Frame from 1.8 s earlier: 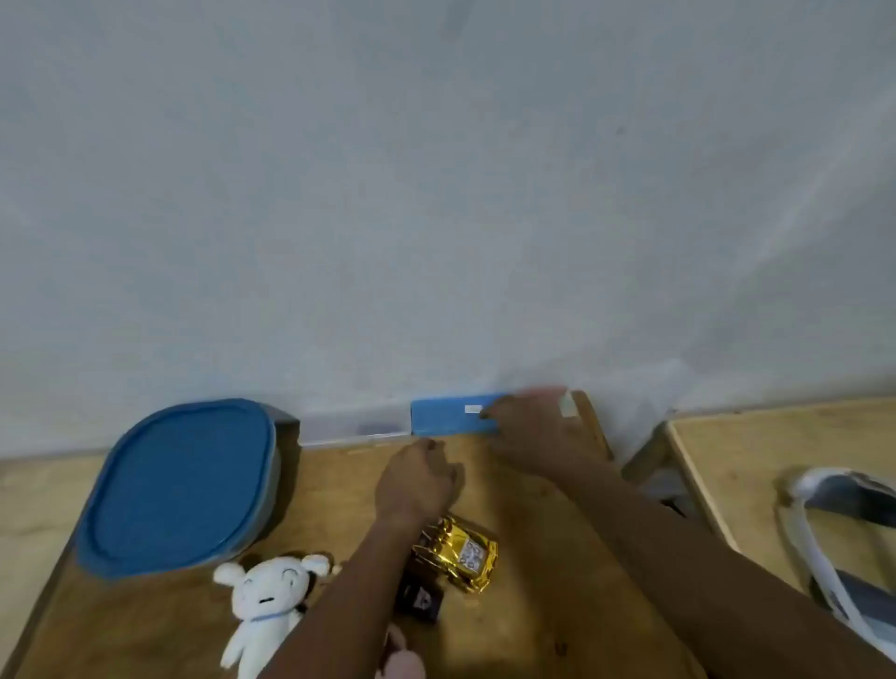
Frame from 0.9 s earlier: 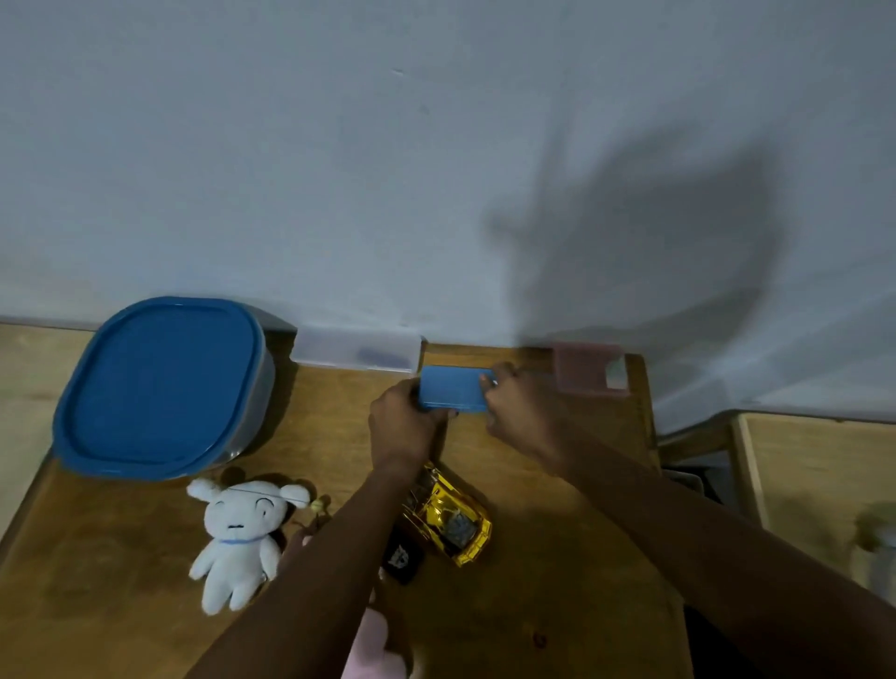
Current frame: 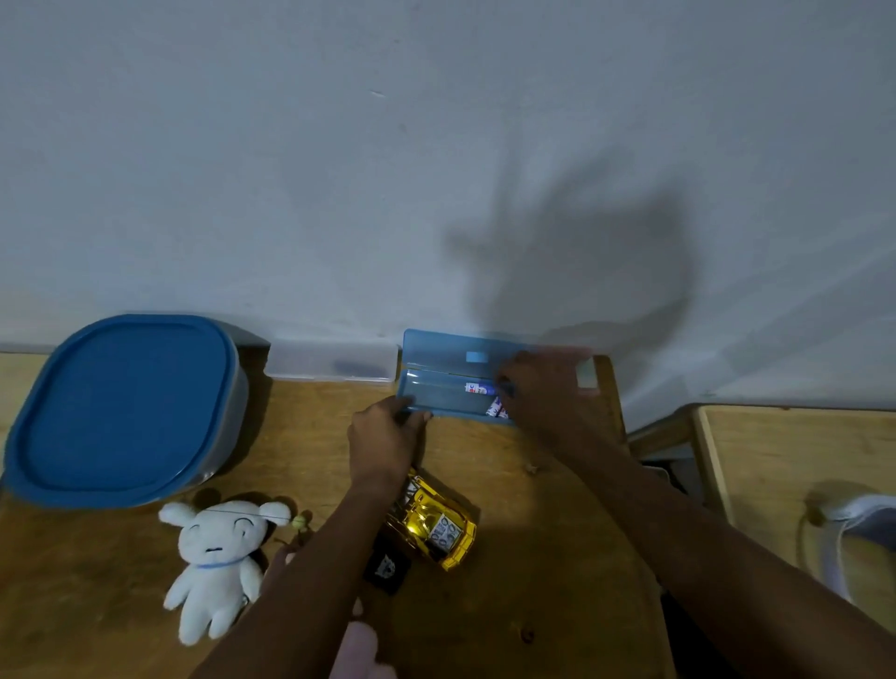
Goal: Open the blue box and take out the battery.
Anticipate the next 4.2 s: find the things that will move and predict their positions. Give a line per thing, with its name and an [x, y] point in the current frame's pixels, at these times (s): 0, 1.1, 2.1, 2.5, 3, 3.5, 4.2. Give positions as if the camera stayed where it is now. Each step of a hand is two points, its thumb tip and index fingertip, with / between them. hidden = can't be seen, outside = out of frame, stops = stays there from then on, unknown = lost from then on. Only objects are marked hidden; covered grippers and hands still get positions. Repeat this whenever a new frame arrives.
bunch of three blue-and-white batteries: [489, 398] [477, 398] [453, 392] [443, 396] [440, 384] [421, 385] [441, 377]
right hand: [507, 392]/[506, 392] [502, 394]/[487, 389] [476, 389]/[471, 393] [462, 400]/[467, 401] [441, 387]/[440, 384] [440, 383]/[426, 375] [428, 389]/[431, 383]

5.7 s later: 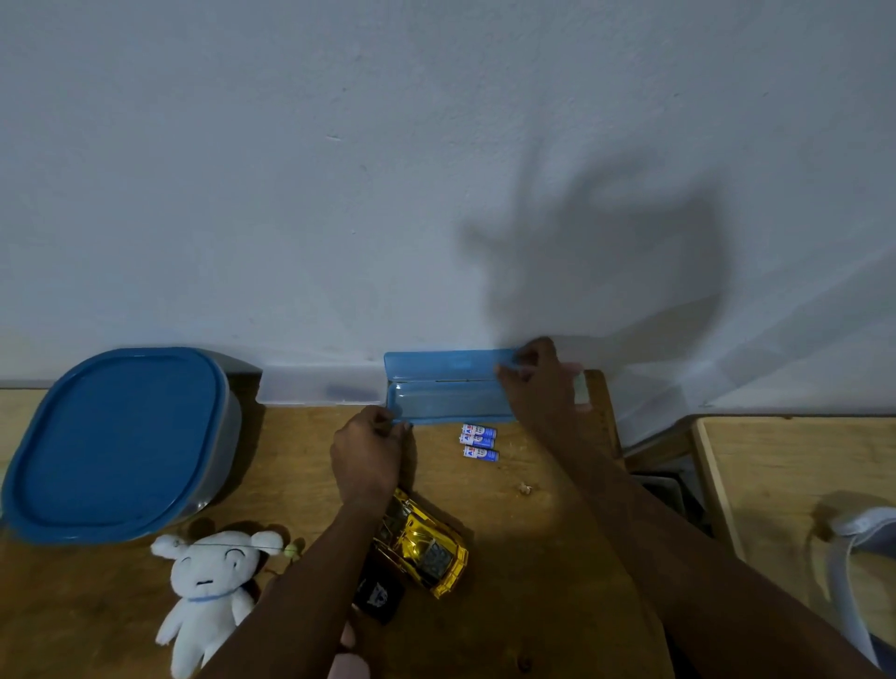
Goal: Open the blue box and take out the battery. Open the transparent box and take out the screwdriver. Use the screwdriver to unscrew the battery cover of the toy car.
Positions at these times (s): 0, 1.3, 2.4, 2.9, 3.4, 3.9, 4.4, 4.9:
transparent plastic box: [322, 386] [324, 385] [302, 409] [318, 402] [320, 399] [316, 400] stops
black-handled screwdriver: hidden hidden hidden [330, 417] [325, 416] [364, 422] [446, 509] [469, 546]
left hand: [406, 422]/[392, 416] [301, 412]/[268, 396] [288, 435]/[247, 413] [301, 434]/[280, 412] [302, 431]/[282, 416] [318, 433]/[281, 414] [424, 511]/[379, 487] [436, 555]/[395, 499]
right hand: [497, 366]/[518, 356] [358, 412]/[354, 380] [314, 422]/[317, 399] [346, 372]/[348, 371] [330, 418]/[342, 418] [362, 431]/[363, 423] [453, 522]/[458, 521] [466, 565]/[474, 564]

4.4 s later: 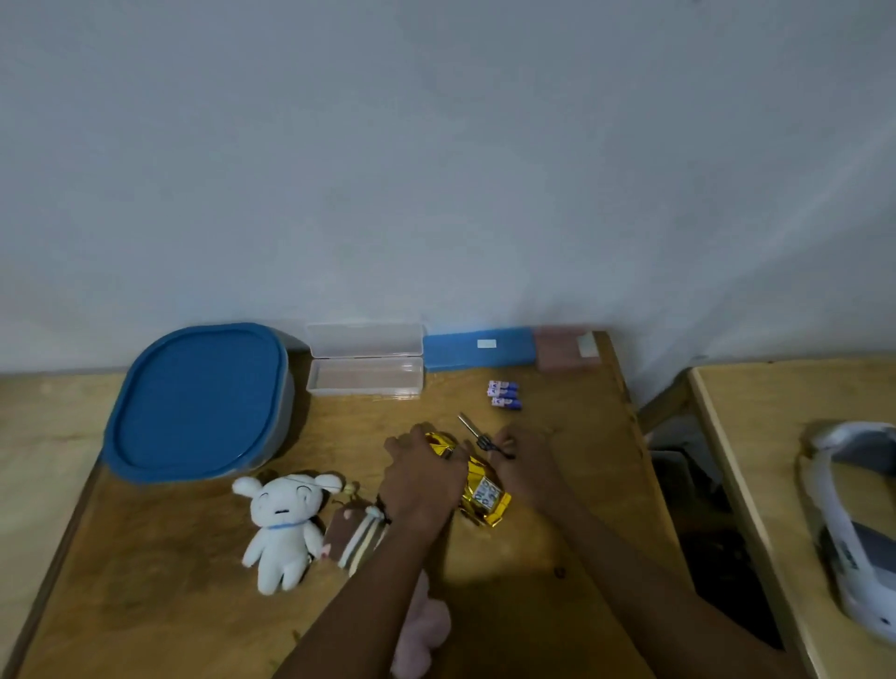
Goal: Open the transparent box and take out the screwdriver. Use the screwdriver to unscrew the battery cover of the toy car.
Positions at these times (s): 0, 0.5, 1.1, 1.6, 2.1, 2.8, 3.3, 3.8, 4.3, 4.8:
black-handled screwdriver: [483, 441] [508, 461] [449, 471] [503, 516] [586, 470] [557, 443] [560, 408] [561, 400] stops
gold toy car: [470, 480] [474, 490] [419, 499] [435, 494] [493, 473] [483, 462] [484, 428] stops
black battery cover: hidden hidden [427, 505] [439, 498] [500, 475] [490, 465] [492, 431] [495, 435] [489, 424] [494, 427]
left hand: [466, 439]/[424, 427] [480, 469]/[440, 434] [413, 485]/[434, 471] [431, 467]/[450, 466] [488, 444]/[501, 435] [484, 432]/[489, 423] [477, 405]/[489, 391] [478, 406]/[512, 415] [487, 395]/[483, 384] [476, 397]/[494, 389]
right hand: [490, 454]/[494, 451] [506, 480]/[512, 477] [467, 481]/[463, 470] [497, 492]/[494, 503] [572, 455]/[572, 458] [545, 431]/[552, 442] [549, 388]/[555, 402] [551, 388]/[555, 395] [553, 380]/[555, 391] [535, 394]/[533, 381]

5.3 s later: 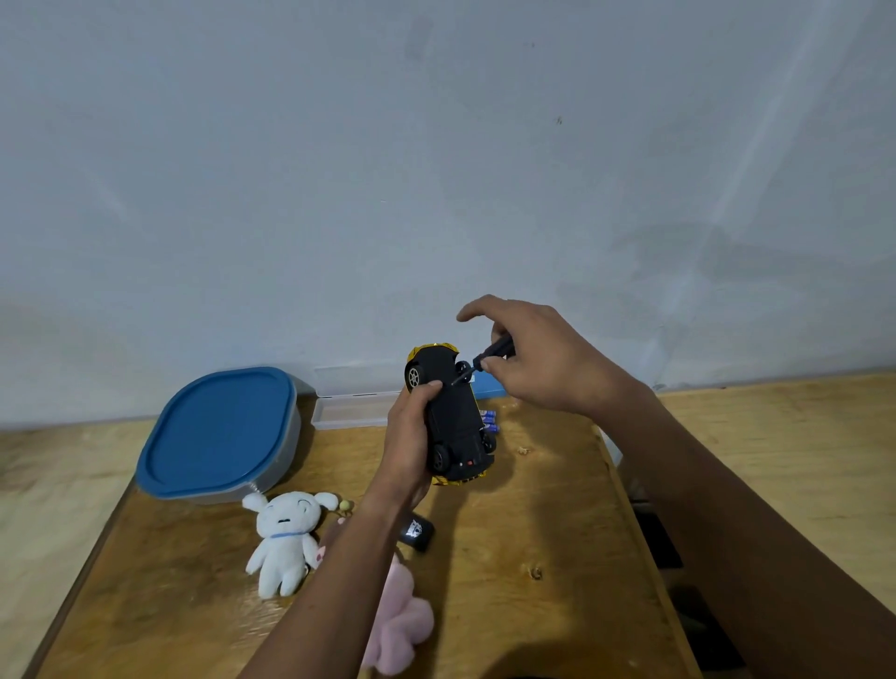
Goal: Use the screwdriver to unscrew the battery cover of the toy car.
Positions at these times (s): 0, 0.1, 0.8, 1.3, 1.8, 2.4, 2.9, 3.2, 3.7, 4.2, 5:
black-handled screwdriver: [483, 360] [484, 360] [485, 365] [488, 363] [486, 365] [489, 362] [491, 370] [491, 376] [491, 388] [488, 383] [496, 386]
gold toy car: [449, 413] [450, 415] [454, 417] [456, 421] [454, 423] [456, 421] [456, 423] [452, 422] [451, 426] [459, 424] [468, 431]
black battery cover: [455, 413] [456, 415] [459, 417] [462, 420] [459, 421] [463, 420] [462, 421] [457, 421] [454, 423] [464, 424] [475, 433]
left hand: [438, 382]/[452, 387] [440, 384]/[453, 388] [446, 389]/[465, 391] [449, 392]/[464, 394] [446, 392]/[458, 394] [449, 392]/[461, 390] [447, 392]/[460, 393] [446, 389]/[454, 394] [440, 396]/[462, 398] [449, 398]/[472, 398] [463, 407]/[475, 398]
right hand: [482, 358]/[459, 318] [466, 353]/[463, 323] [476, 344]/[467, 323] [478, 345]/[463, 321] [484, 357]/[459, 325] [472, 356]/[466, 331] [475, 352]/[482, 344] [499, 382]/[471, 363] [484, 393]/[482, 391] [466, 391]/[475, 403] [480, 405]/[493, 416]

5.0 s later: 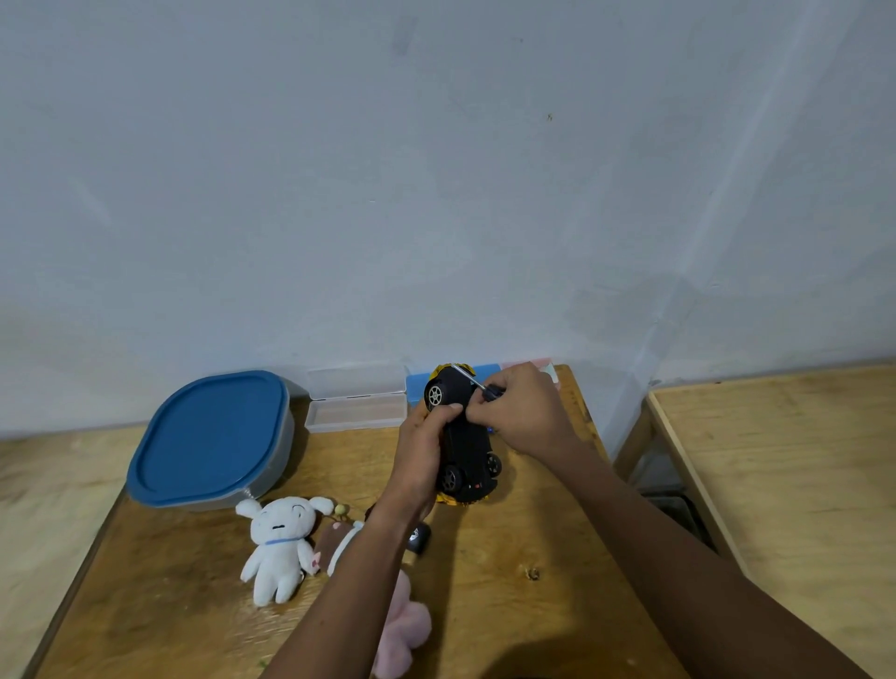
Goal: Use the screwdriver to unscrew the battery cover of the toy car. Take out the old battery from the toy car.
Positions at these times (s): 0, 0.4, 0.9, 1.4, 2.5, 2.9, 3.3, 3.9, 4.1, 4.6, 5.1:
black-handled screwdriver: [487, 389] [488, 393] [491, 391] [485, 398] [566, 498] [581, 508] [576, 509] [577, 518] stops
gold toy car: [461, 434] [460, 435] [461, 436] [462, 442] [475, 517] [492, 525] [495, 533] [471, 524] [452, 519] [423, 508] [443, 507]
black battery cover: [468, 435] [467, 436] [467, 438] [466, 440] [483, 513] [502, 520] [503, 529] [471, 520] [452, 515] [452, 491] [492, 534]
blue-and-white battery: hidden hidden hidden hidden hidden hidden hidden hidden hidden [418, 490] [444, 489]
blue-and-white battery: hidden hidden hidden hidden hidden hidden hidden hidden hidden [423, 502] [443, 501]
left hand: [455, 409]/[468, 400] [456, 411]/[467, 399] [460, 411]/[467, 397] [453, 410]/[467, 413] [469, 486]/[486, 489] [487, 491]/[502, 493] [480, 500]/[500, 497] [450, 493]/[479, 494] [439, 490]/[468, 493] [411, 478]/[435, 484] [434, 488]/[443, 482]
right hand: [473, 407]/[486, 419] [472, 406]/[490, 423] [471, 412]/[488, 422] [468, 418]/[474, 420] [559, 505]/[564, 513] [574, 514]/[573, 515] [566, 515]/[572, 513] [493, 498]/[491, 479] [454, 508]/[447, 481] [468, 497]/[471, 488] [493, 521]/[490, 502]

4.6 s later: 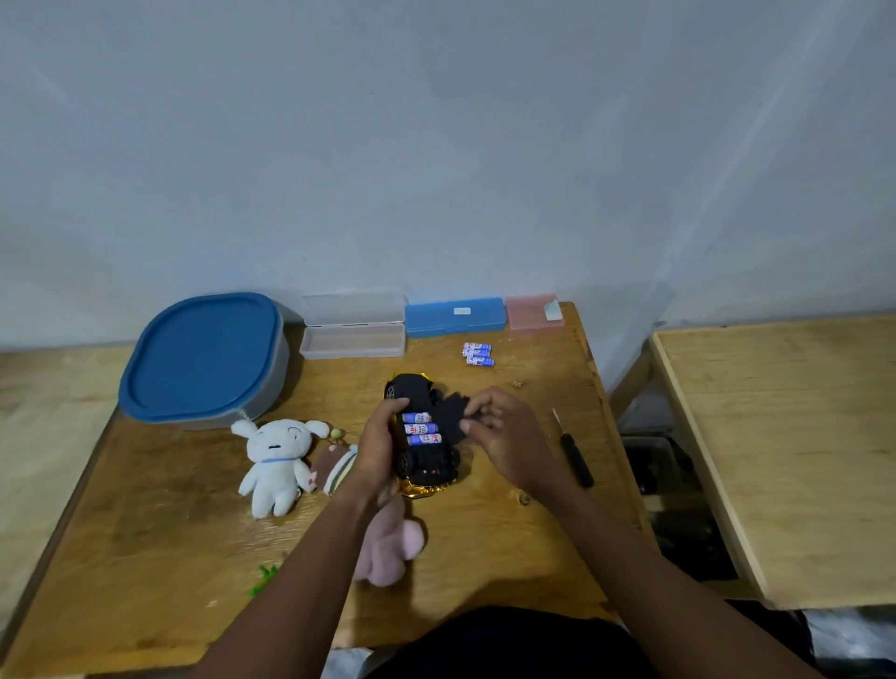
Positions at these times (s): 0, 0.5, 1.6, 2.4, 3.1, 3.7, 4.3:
gold toy car: [420, 434] [440, 434] [463, 409] [456, 398] [453, 411] [448, 410] [449, 405]
black battery cover: [451, 417] [487, 461] stops
blue-and-white battery: [416, 417] [442, 417] [467, 396] [460, 395] [454, 396] [479, 381] [475, 397]
blue-and-white battery: [420, 428] [440, 428] [469, 407] [463, 406] [455, 409] [448, 406] [446, 403]
left hand: [409, 405]/[433, 412] [432, 416]/[441, 410] [460, 383]/[463, 365] [452, 376]/[452, 354] [440, 382]/[447, 370] [427, 380]/[443, 376] [436, 376]/[448, 363]
right hand: [466, 425]/[469, 416] [488, 450]/[486, 431] [479, 384]/[482, 365] [467, 377]/[478, 350] [462, 396]/[467, 384] [484, 368]/[474, 360] [441, 400]/[443, 392]

